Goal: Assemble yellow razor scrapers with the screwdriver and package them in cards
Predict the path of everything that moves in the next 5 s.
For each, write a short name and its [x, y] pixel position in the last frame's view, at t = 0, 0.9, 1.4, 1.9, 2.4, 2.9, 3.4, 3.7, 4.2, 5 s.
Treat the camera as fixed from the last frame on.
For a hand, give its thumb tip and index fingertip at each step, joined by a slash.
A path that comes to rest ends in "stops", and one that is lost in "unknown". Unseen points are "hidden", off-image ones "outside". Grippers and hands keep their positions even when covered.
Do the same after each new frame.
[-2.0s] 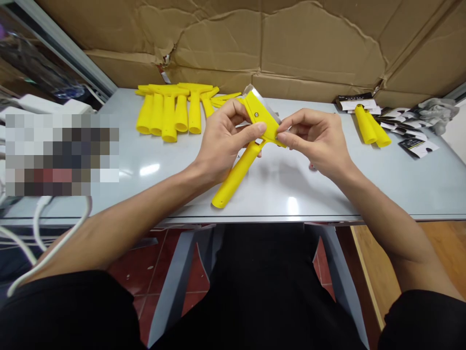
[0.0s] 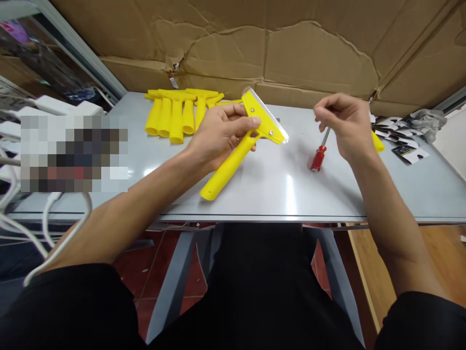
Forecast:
yellow razor scraper: [246, 145] [258, 171] [257, 166] [250, 160] [254, 153] [267, 133] [263, 166] [264, 165] [263, 167] [258, 170]
small metal screw: [271, 133] [281, 169] [281, 162] [276, 154] [278, 147] hidden hidden hidden hidden hidden
left hand: [268, 120]/[252, 120] [289, 159]/[270, 154] [284, 148]/[267, 147] [278, 126]/[261, 139] [277, 118]/[258, 134] [283, 130]/[266, 135] [278, 182]/[280, 179] [274, 181]/[277, 181] [279, 178]/[273, 181] [281, 184]/[268, 184]
right hand: [307, 113]/[306, 115] [271, 147]/[280, 136] [277, 132]/[278, 136] unknown

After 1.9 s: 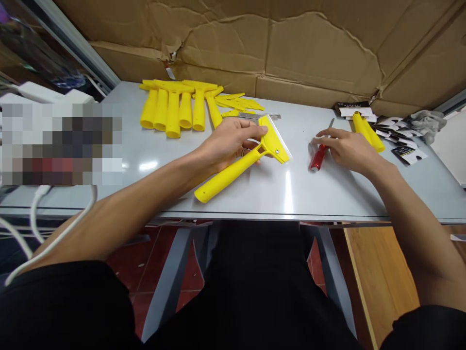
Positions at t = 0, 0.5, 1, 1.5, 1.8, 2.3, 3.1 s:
yellow razor scraper: [251, 157] [255, 150] [270, 130] [264, 164] [265, 163] [264, 165] [259, 168]
left hand: [281, 123]/[263, 136] [281, 115]/[260, 131] [287, 128]/[269, 132] [279, 181]/[281, 178] [275, 180]/[278, 180] [280, 177]/[274, 180] [281, 183]/[269, 182]

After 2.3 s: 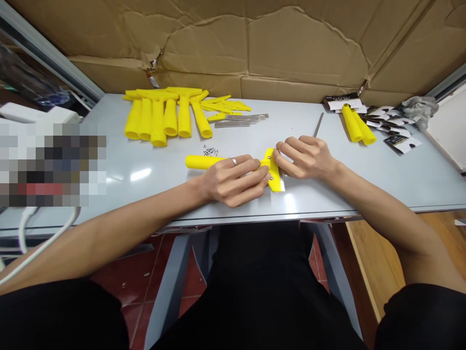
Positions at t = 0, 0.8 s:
right hand: [280, 155]/[280, 150] [296, 159]/[291, 157]

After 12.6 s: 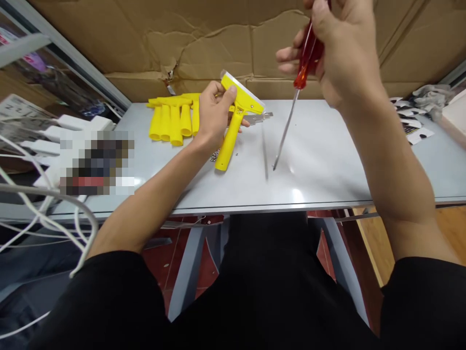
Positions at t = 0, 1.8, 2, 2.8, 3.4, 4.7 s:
yellow razor scraper: [236, 120] [253, 145] [252, 144] [249, 139] [251, 126] [241, 120]
red-handled screwdriver: [299, 86] hidden [355, 72] [312, 107] [305, 109] [298, 114]
left hand: [240, 84]/[240, 96] [278, 128]/[276, 135] [278, 125]/[275, 133] [270, 123]/[265, 113] [272, 122]/[264, 105] [261, 110]/[256, 108]

